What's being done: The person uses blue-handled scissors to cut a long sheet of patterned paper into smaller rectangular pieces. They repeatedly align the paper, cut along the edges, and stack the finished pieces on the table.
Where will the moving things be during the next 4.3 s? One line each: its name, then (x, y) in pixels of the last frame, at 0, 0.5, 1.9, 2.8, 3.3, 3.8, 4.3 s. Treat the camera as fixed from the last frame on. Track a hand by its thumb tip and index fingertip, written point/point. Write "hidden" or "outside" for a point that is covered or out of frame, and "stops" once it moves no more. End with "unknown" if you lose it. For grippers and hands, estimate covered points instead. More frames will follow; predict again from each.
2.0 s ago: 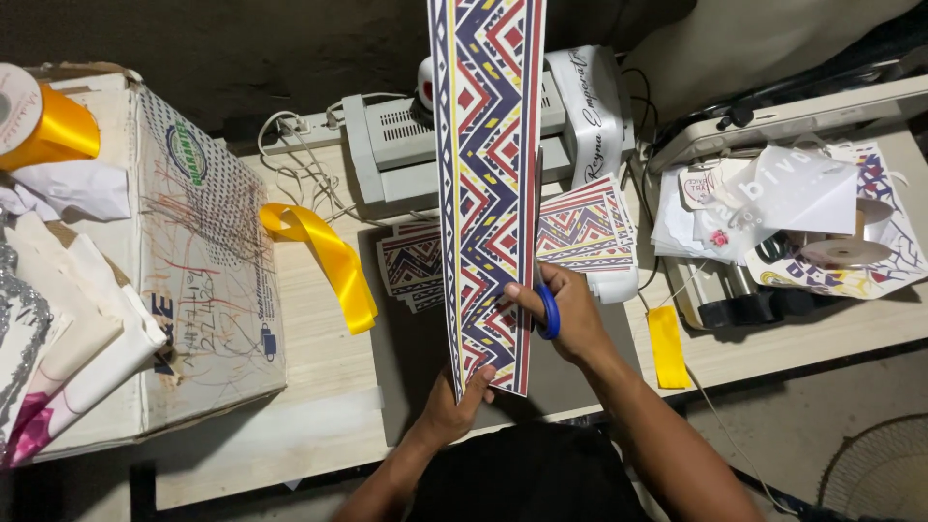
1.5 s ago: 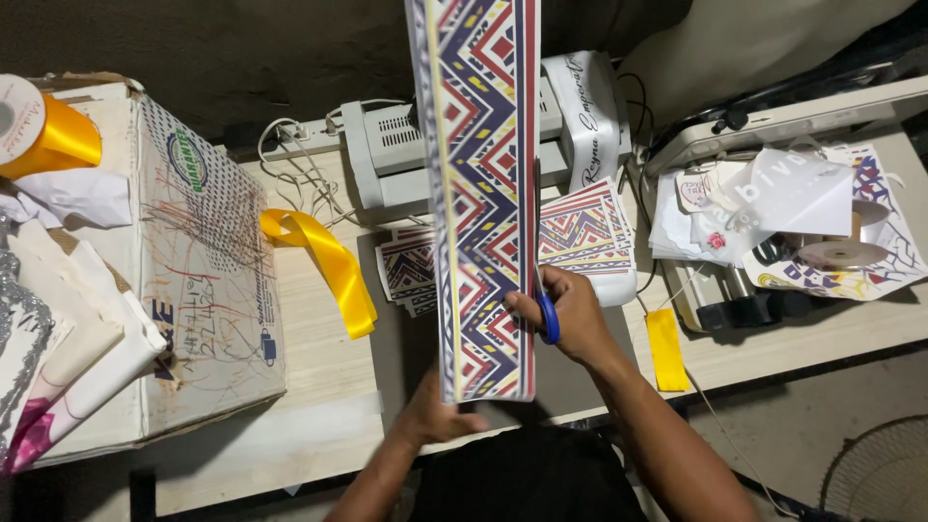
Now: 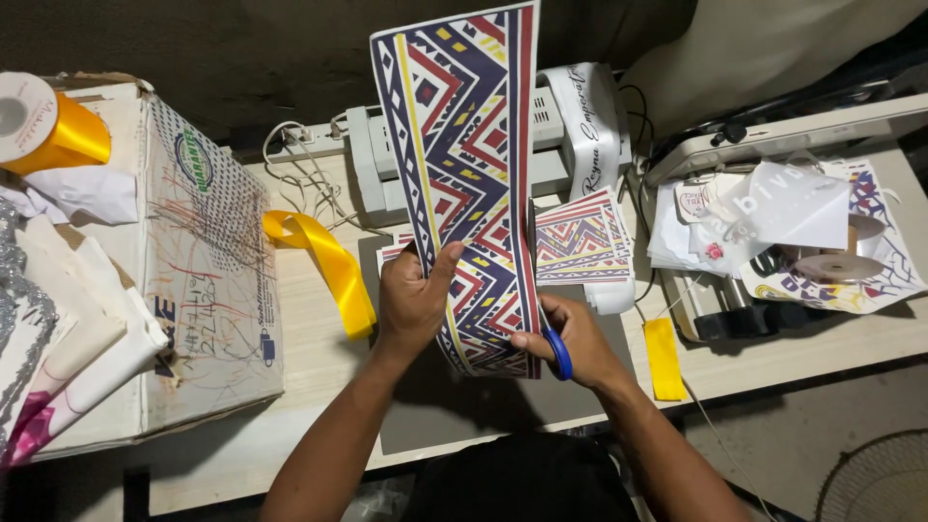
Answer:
blue-handled scissors: (542, 313) (541, 311) (548, 311) (549, 303) (540, 327) (557, 293) (555, 293)
zigzag-patterned paper strip: (467, 203) (464, 207) (484, 235) (485, 258) (468, 264) (492, 281) (493, 280)
left hand: (458, 249)/(467, 256) (456, 250)/(467, 261) (469, 273)/(476, 286) (474, 294)/(483, 299) (458, 297)/(471, 299) (476, 323)/(485, 327) (477, 324)/(489, 326)
right hand: (514, 340)/(506, 312) (511, 333)/(508, 318) (518, 323)/(514, 307) (516, 315)/(512, 293) (511, 349)/(501, 317) (521, 301)/(510, 272) (520, 297)/(510, 280)

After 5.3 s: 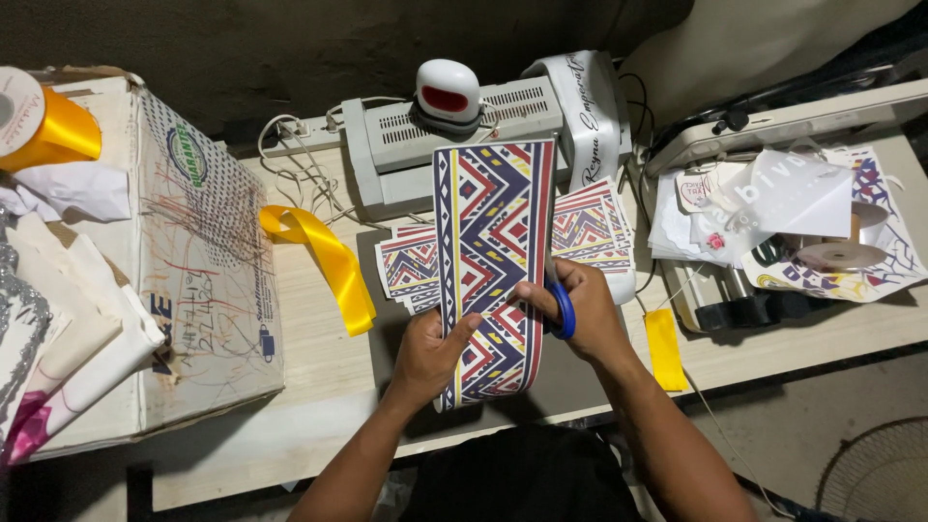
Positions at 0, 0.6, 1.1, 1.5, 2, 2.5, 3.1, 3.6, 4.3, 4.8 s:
blue-handled scissors: (552, 278) (544, 327) (620, 301) (627, 297) (572, 307) (545, 310) (551, 224) (585, 178) (581, 255) (545, 270)
zigzag-patterned paper strip: (493, 278) (313, 288) (401, 303) (464, 334) (457, 341) stops
zigzag-patterned paper strip: (577, 229) (577, 229) (577, 229) (577, 229) (577, 229) (478, 240) (471, 256) (491, 155) (454, 210) (441, 246)
left hand: (476, 318)/(487, 317) (387, 260)/(401, 257) (351, 298)/(354, 288) (392, 374)/(390, 375) (391, 295)/(377, 291) (396, 279)/(387, 281) (413, 242)/(410, 234) (518, 297)/(512, 283) (430, 255)/(411, 229) (488, 272)/(489, 262)
right hand: (520, 285)/(514, 277) (519, 361)/(520, 344) (591, 322)/(592, 314) (606, 315)/(617, 315) (561, 326)/(573, 316) (527, 335)/(541, 327) (509, 247)/(534, 194) (540, 164)/(550, 152) (550, 257)/(549, 256) (514, 287)/(521, 277)

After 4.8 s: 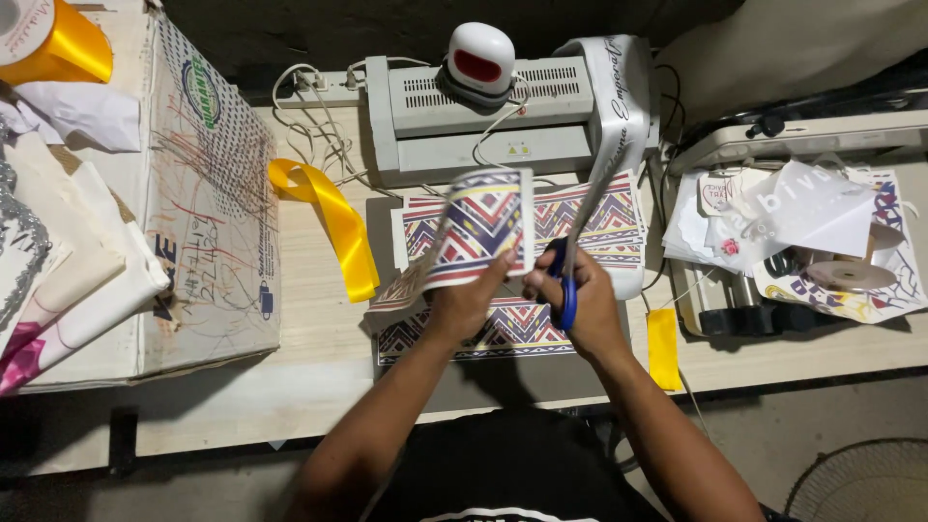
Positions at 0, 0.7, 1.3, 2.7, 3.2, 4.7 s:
blue-handled scissors: (568, 261) (517, 317) (521, 315) (529, 304) (529, 302) (592, 254)
zigzag-patterned paper strip: (471, 225) (448, 212) (453, 215) (463, 232) (463, 232) (480, 261)
left hand: (511, 257)/(512, 246) (493, 235)/(492, 228) (497, 239)/(496, 232) (508, 260)/(508, 252) (510, 259)/(508, 249) (531, 296)/(532, 288)
right hand: (535, 275)/(542, 265) (492, 345)/(500, 336) (496, 341)/(502, 339) (503, 325)/(511, 328) (502, 319)/(512, 331) (556, 271)/(557, 271)

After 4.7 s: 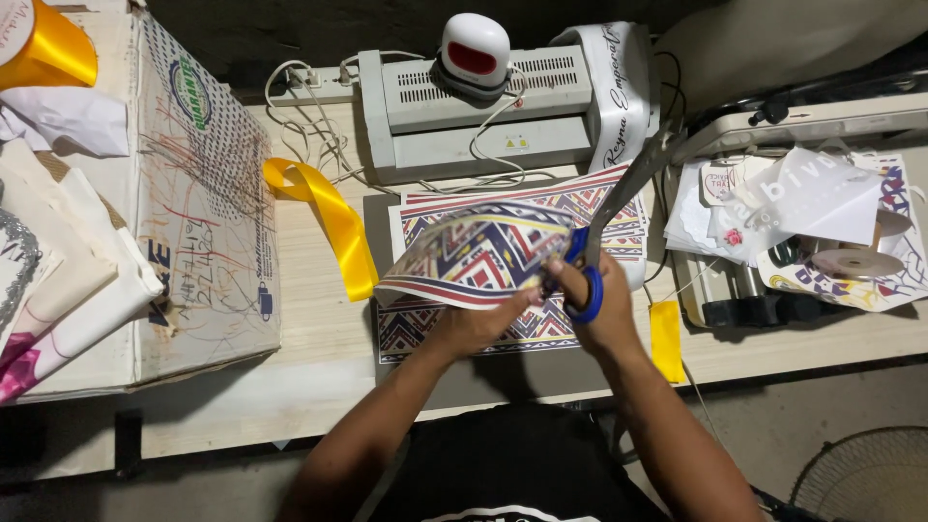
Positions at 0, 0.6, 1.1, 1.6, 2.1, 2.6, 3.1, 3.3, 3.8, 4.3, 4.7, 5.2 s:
blue-handled scissors: (592, 249) (652, 262) (646, 266) (631, 257) (602, 241) (580, 244) (534, 315) (527, 315) (525, 306) (524, 308) (525, 306) (533, 300)
zigzag-patterned paper strip: (478, 258) (452, 224) (448, 225) (413, 233) (488, 262) (503, 250) (459, 205) (456, 203) (461, 205) (459, 206) (461, 208) (475, 222)
left hand: (531, 293)/(532, 285) (349, 217)/(341, 195) (322, 205)/(311, 182) (382, 206)/(370, 166) (508, 232)/(493, 186) (516, 291)/(518, 266) (500, 238)/(499, 230) (503, 235)/(503, 228) (505, 237)/(504, 227) (506, 237)/(502, 231) (506, 240)/(504, 231) (515, 256)/(510, 247)
right hand: (556, 267)/(556, 267) (613, 278)/(616, 271) (609, 285)/(614, 281) (597, 271)/(605, 257) (562, 266)/(571, 262) (548, 264)/(557, 270) (512, 348)/(515, 335) (504, 350)/(508, 339) (501, 335)/(508, 328) (503, 331)/(510, 339) (501, 332)/(512, 339) (507, 322)/(515, 327)

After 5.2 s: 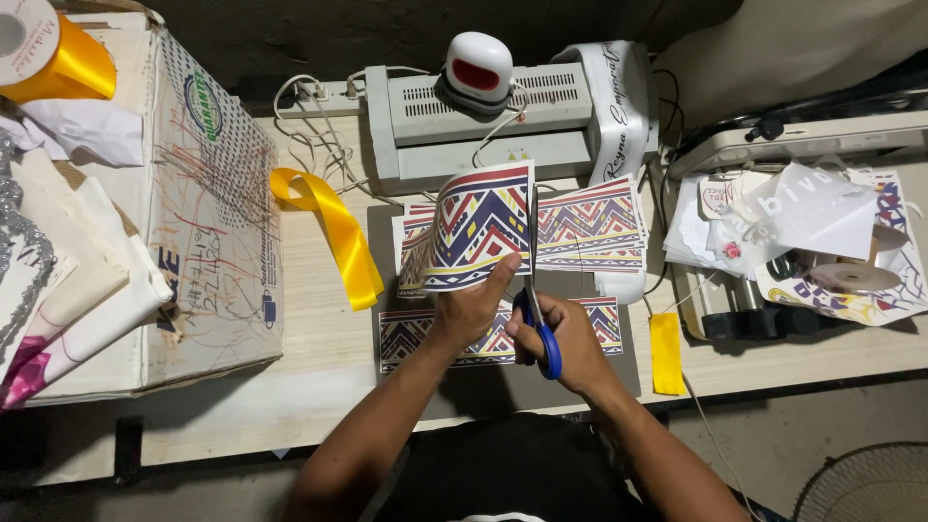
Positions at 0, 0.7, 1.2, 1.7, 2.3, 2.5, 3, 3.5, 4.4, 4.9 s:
blue-handled scissors: (532, 304) (536, 301) (540, 298) (590, 257) (544, 293) (521, 325) (525, 320) (526, 320) (530, 315) (533, 313)
zigzag-patterned paper strip: (476, 228) (481, 235) (484, 238) (496, 271) (455, 226) (453, 201) (461, 206) (461, 210) (465, 212) (471, 220)
left hand: (515, 261)/(509, 252) (520, 269)/(514, 260) (520, 274)/(519, 267) (489, 290)/(504, 261) (487, 250)/(492, 241) (481, 236)/(484, 221) (492, 245)/(493, 228) (492, 247)/(493, 230) (498, 256)/(498, 244) (501, 269)/(500, 254)
right hand: (506, 326)/(514, 331) (509, 316)/(519, 325) (511, 312)/(520, 323) (551, 278)/(557, 274) (519, 318)/(518, 306) (502, 358)/(505, 345) (500, 348)/(505, 341) (501, 347)/(508, 343) (503, 339)/(513, 345) (507, 332)/(514, 339)

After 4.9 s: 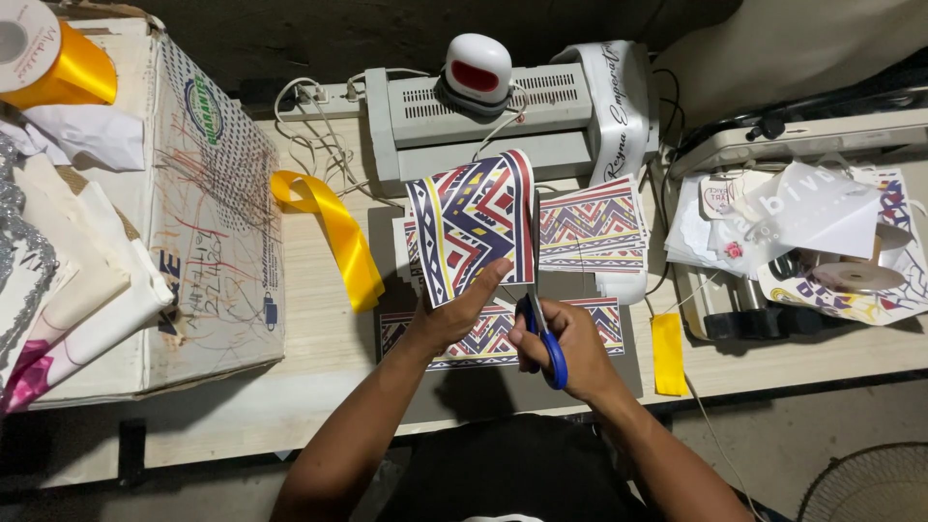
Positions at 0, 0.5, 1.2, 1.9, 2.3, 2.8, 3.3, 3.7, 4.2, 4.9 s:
blue-handled scissors: (536, 313) (535, 313) (549, 313) (546, 320) (554, 349) (554, 348) (554, 348) (558, 348) (557, 342) (560, 353)
zigzag-patterned paper strip: (474, 220) (474, 224) (489, 235) (482, 228) (478, 235) (476, 239) (477, 237) (485, 244) (485, 247) (490, 239)
left hand: (504, 269)/(503, 254) (502, 270)/(506, 254) (516, 323)/(510, 289) (477, 219)/(465, 189) (472, 235)/(456, 199) (477, 257)/(462, 222) (477, 254)/(459, 217) (484, 267)/(468, 229) (482, 272)/(470, 232) (483, 236)/(468, 202)
right hand: (510, 332)/(517, 339) (509, 329)/(518, 340) (517, 319)/(520, 329) (518, 332)/(521, 332) (516, 348)/(511, 319) (513, 343)/(510, 310) (518, 340)/(516, 319) (519, 328)/(514, 304) stops

